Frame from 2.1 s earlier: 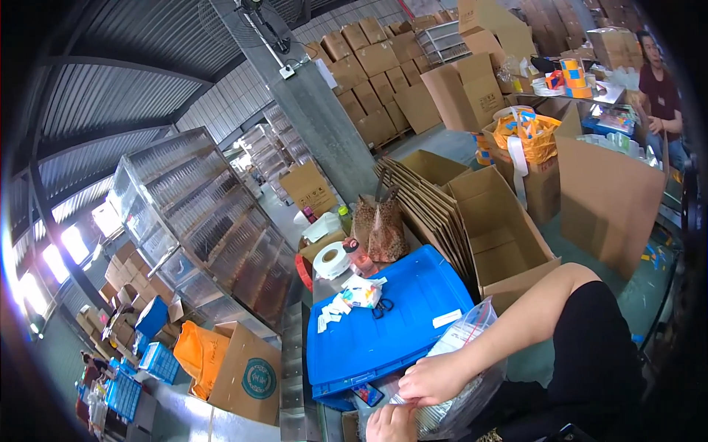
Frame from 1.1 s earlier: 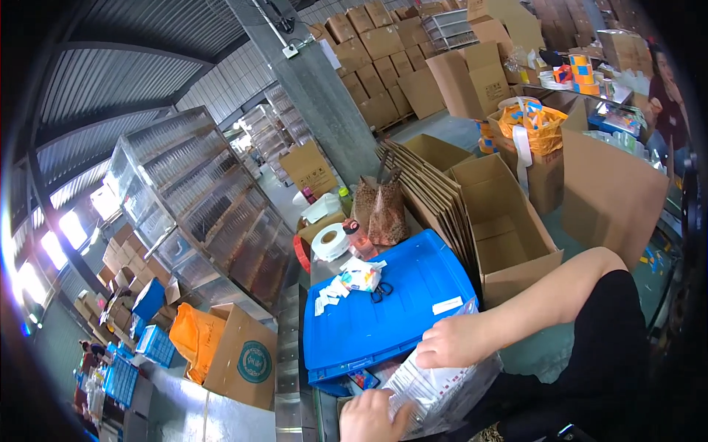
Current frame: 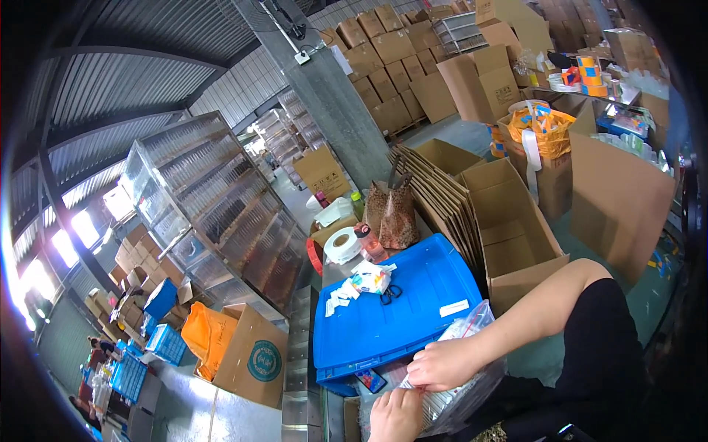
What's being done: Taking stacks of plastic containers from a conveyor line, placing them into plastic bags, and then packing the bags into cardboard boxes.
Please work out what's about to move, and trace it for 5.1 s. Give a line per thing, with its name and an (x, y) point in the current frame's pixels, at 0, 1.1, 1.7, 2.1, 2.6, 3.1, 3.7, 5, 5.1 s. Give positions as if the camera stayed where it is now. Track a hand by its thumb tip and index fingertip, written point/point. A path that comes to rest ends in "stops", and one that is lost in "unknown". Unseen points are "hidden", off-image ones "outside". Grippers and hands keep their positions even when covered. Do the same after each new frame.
clear zip bag filled with packets: (448, 381) (454, 383) (452, 382) (460, 373) (456, 372) (449, 378) (449, 383) (425, 417) (434, 411)
left hand: (424, 397)/(420, 392) (441, 378)/(438, 370) (458, 367)/(455, 362) (419, 410)/(417, 404) (387, 440)/(383, 434) outside outside/(375, 441) (396, 414)/(414, 400) (389, 422)/(408, 410)
right hand: (427, 390)/(424, 383) (460, 362)/(461, 352) (478, 349)/(474, 344) (481, 334)/(483, 326) (495, 318)/(495, 311) (501, 314)/(503, 307) (506, 325)/(512, 315) (435, 409)/(417, 378) (453, 383)/(440, 354)

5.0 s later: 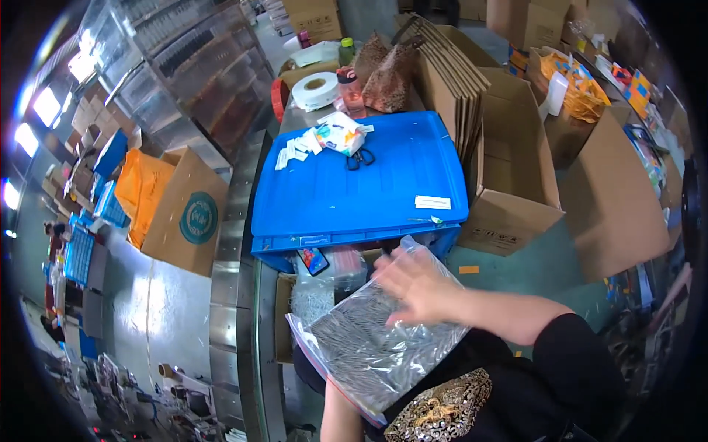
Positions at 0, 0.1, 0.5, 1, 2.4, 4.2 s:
clear zip bag filled with packets: (378, 334) (389, 328) (393, 325) (396, 335) (411, 320) (349, 338)
left hand: (344, 320)/(367, 306) (333, 327)/(356, 314) (327, 342)/(339, 334) (288, 348)/(306, 323) (356, 358)/(347, 331) (302, 401)/(308, 373)
right hand: (395, 329)/(380, 280) (419, 299)/(412, 255) (463, 248)/(445, 260) (490, 230)/(446, 242) (466, 276)/(452, 257) (361, 283)/(349, 275)

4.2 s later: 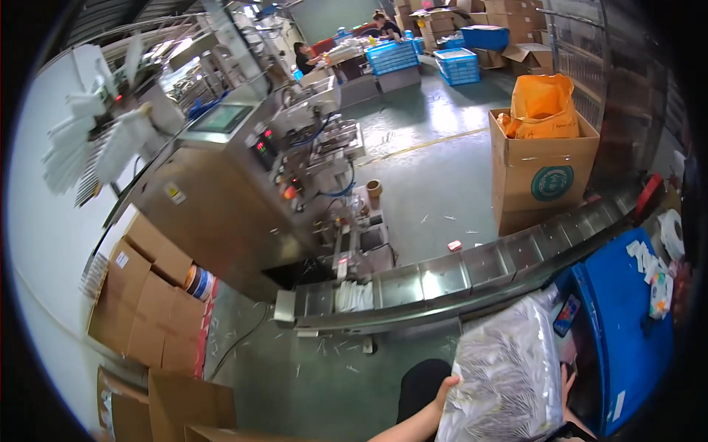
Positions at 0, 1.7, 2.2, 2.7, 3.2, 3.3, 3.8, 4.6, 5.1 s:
clear zip bag filled with packets: (504, 381) (181, 387) (164, 388) (188, 400) (194, 404) stops
blue backing strip of white labels: hidden hidden (214, 437) (214, 437) (214, 437) (220, 441) (184, 425) (197, 432) outside
small white label sticker: hidden hidden hidden hidden hidden hidden hidden (166, 393) (186, 405)
left hand: (451, 373)/(483, 370) (162, 413)/(175, 404) (157, 407)/(163, 401) (190, 407)/(199, 415) (218, 437)/(220, 436) (222, 434)/(225, 434) (187, 426)/(191, 426) (203, 438)/outside (180, 433)/(185, 438)
right hand: (550, 370)/(559, 357) (159, 364)/(171, 375) (146, 367)/(159, 376) (175, 383)/(179, 381) (189, 390)/(193, 390) (188, 390)/(192, 391) (174, 400)/(176, 400) (171, 392)/(170, 391) (200, 409)/(202, 406)

